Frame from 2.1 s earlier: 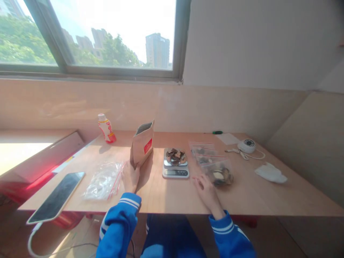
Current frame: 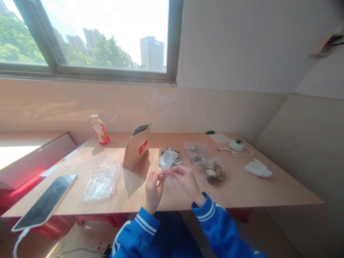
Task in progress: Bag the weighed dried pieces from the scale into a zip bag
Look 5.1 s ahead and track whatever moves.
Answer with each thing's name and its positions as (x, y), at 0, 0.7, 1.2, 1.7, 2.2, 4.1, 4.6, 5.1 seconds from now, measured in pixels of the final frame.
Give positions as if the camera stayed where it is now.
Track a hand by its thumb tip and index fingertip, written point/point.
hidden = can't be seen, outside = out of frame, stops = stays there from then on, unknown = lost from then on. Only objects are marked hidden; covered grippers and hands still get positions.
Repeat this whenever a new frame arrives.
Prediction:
clear zip bag with red seal: (168, 163) (164, 165) (162, 165) (160, 171) (158, 174) hidden hidden hidden
bunch of brown dried pieces: (170, 156) (170, 156) (170, 154) (166, 154) (168, 154) (163, 153) (157, 180) (156, 181)
left hand: (164, 176)/(166, 172) (151, 170)/(151, 173) (150, 169)/(149, 172) (150, 170)/(151, 171) (147, 169)/(148, 170) unknown
right hand: (168, 171)/(168, 173) (174, 165)/(170, 161) (178, 156)/(175, 156) (165, 162)/(162, 164) (170, 156)/(169, 148) (165, 149)/(164, 147) (162, 157)/(160, 155) (164, 150)/(162, 149)

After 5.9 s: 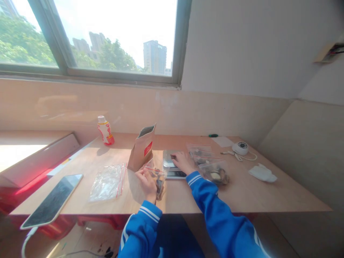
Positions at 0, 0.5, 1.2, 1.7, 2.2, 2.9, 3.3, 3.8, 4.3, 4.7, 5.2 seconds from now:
clear zip bag with red seal: (156, 182) (156, 182) (164, 188) (173, 186) stops
bunch of brown dried pieces: (159, 186) (160, 186) (164, 196) (171, 189) (173, 191) stops
left hand: (144, 169)/(146, 173) (145, 169)/(146, 173) (161, 170)/(168, 172) (164, 172)/(166, 174) (161, 172)/(162, 173) (161, 173)/(161, 174) (163, 173)/(163, 173) (166, 175)/(166, 174) (165, 174)/(165, 174) (169, 176)/(168, 176) (168, 177)/(167, 176)
right hand: (174, 158)/(172, 156) (166, 156)/(163, 154) (176, 169)/(175, 169) (187, 172)/(184, 172) (189, 172)/(187, 173) (190, 173)/(189, 173) (191, 172)/(189, 173) (188, 173)/(186, 174) (189, 173)/(186, 173) (184, 175)/(183, 174) (185, 176)/(184, 176)

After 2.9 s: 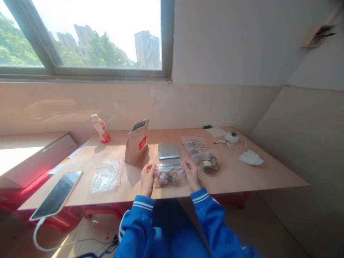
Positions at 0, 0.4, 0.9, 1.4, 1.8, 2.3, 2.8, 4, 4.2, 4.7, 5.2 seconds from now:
left hand: (156, 164)/(156, 166) (157, 164)/(158, 164) (160, 165)/(160, 165) (159, 165)/(160, 165) (162, 167)/(163, 166) (162, 167)/(162, 167) (163, 167)/(163, 166) (162, 167)/(163, 167) (161, 167)/(161, 167) (162, 167)/(162, 168) (166, 169)/(165, 168)
right hand: (183, 162)/(182, 163) (184, 162)/(183, 163) (181, 163)/(179, 164) (181, 163)/(180, 163) (177, 165)/(176, 164) (178, 166)/(177, 166) (172, 166)/(171, 166) stops

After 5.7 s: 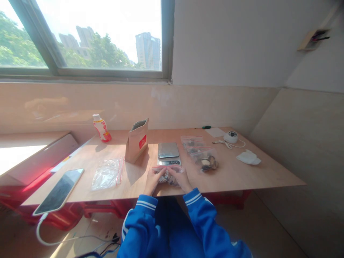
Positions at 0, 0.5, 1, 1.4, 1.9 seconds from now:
left hand: (167, 168)/(168, 167) (165, 167)/(167, 167) (160, 165)/(165, 167) (152, 163)/(161, 168) (154, 163)/(163, 169)
right hand: (168, 168)/(168, 168) (170, 166)/(169, 167) (172, 164)/(170, 167) (180, 161)/(173, 169) (187, 159)/(182, 170)

